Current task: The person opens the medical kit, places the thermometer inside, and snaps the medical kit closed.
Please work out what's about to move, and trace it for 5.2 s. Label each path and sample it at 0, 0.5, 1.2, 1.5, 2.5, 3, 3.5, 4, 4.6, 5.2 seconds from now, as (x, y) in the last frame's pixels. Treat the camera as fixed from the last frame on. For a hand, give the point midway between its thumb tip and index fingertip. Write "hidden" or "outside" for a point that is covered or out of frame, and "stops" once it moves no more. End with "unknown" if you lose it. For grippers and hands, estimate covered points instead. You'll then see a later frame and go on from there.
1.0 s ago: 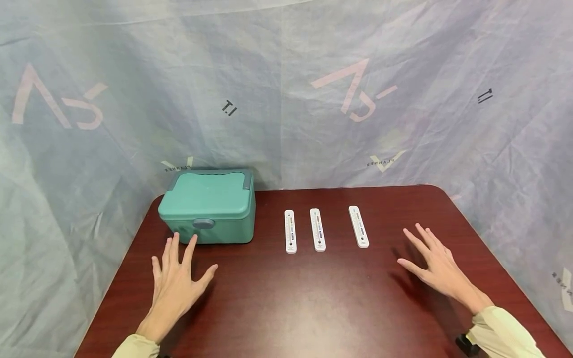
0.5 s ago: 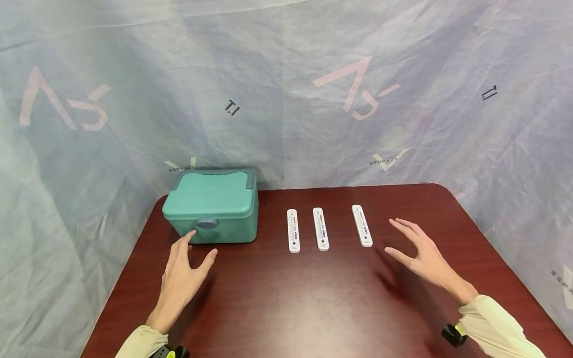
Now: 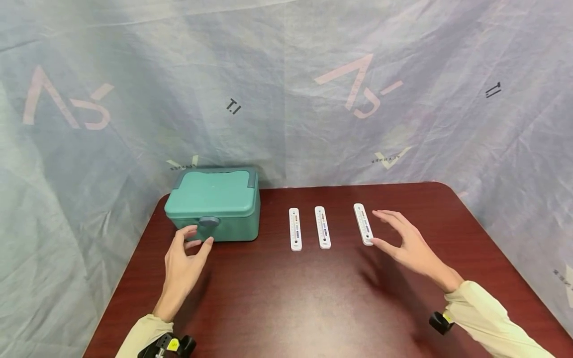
left hand: (204, 234) (201, 228) (200, 220) (199, 218) (207, 218) (207, 218) (207, 218) (207, 218) (204, 220) (204, 224)
right hand: (373, 228) (351, 222) (319, 209) (307, 208) (264, 207) (245, 208) stops

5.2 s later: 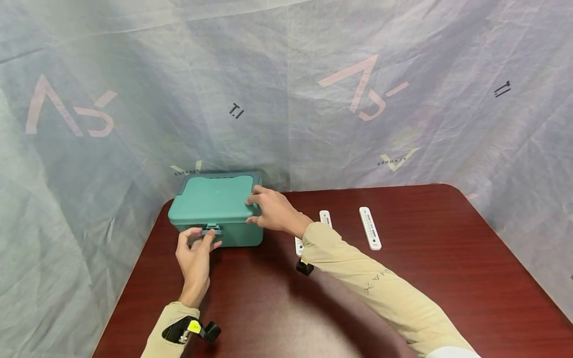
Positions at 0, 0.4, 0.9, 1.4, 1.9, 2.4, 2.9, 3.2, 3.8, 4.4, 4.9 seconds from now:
left hand: (207, 229) (209, 230) (209, 231) (209, 233) (209, 235) (211, 238) (207, 239) (201, 238) (169, 230) (178, 220) (178, 218)

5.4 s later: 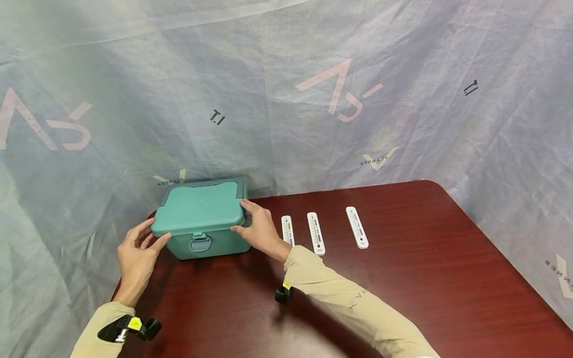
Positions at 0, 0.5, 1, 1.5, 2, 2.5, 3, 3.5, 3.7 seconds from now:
left hand: (161, 227) (160, 225) (158, 221) (156, 214) (153, 208) (151, 203) (151, 199) (151, 194) (152, 190)
right hand: (236, 213) (236, 213) (235, 210) (233, 206) (231, 201) (231, 195) (230, 192) (229, 186) (228, 183)

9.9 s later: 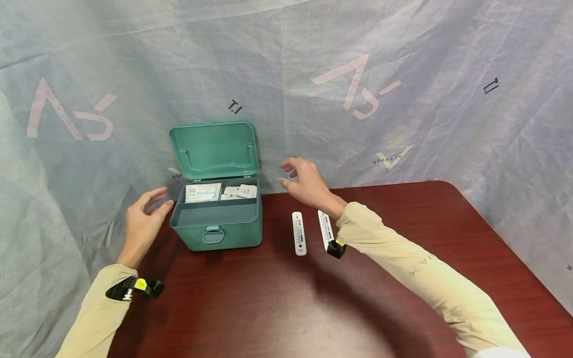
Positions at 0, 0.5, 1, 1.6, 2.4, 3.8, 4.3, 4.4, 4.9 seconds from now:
left hand: (169, 194) (170, 199) (172, 204) (182, 209) stops
right hand: (280, 174) (286, 185) (287, 193) (292, 203) (297, 216) (300, 246) stops

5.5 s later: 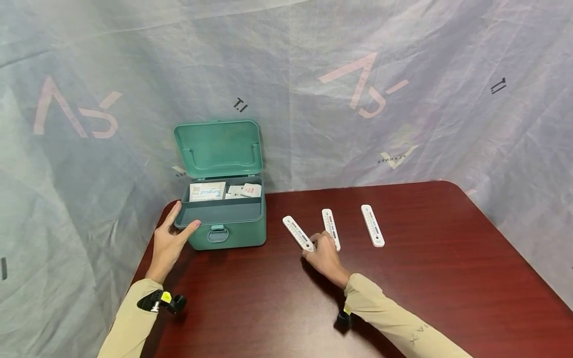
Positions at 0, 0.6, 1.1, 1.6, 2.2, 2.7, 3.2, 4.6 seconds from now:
thermometer in white case: (298, 234) (300, 230) (301, 227) (299, 224) (295, 218) (293, 211) (287, 208) (271, 205)
right hand: (308, 248) (310, 245) (312, 241) (311, 238) (309, 232) (309, 225) (304, 220) (289, 213)

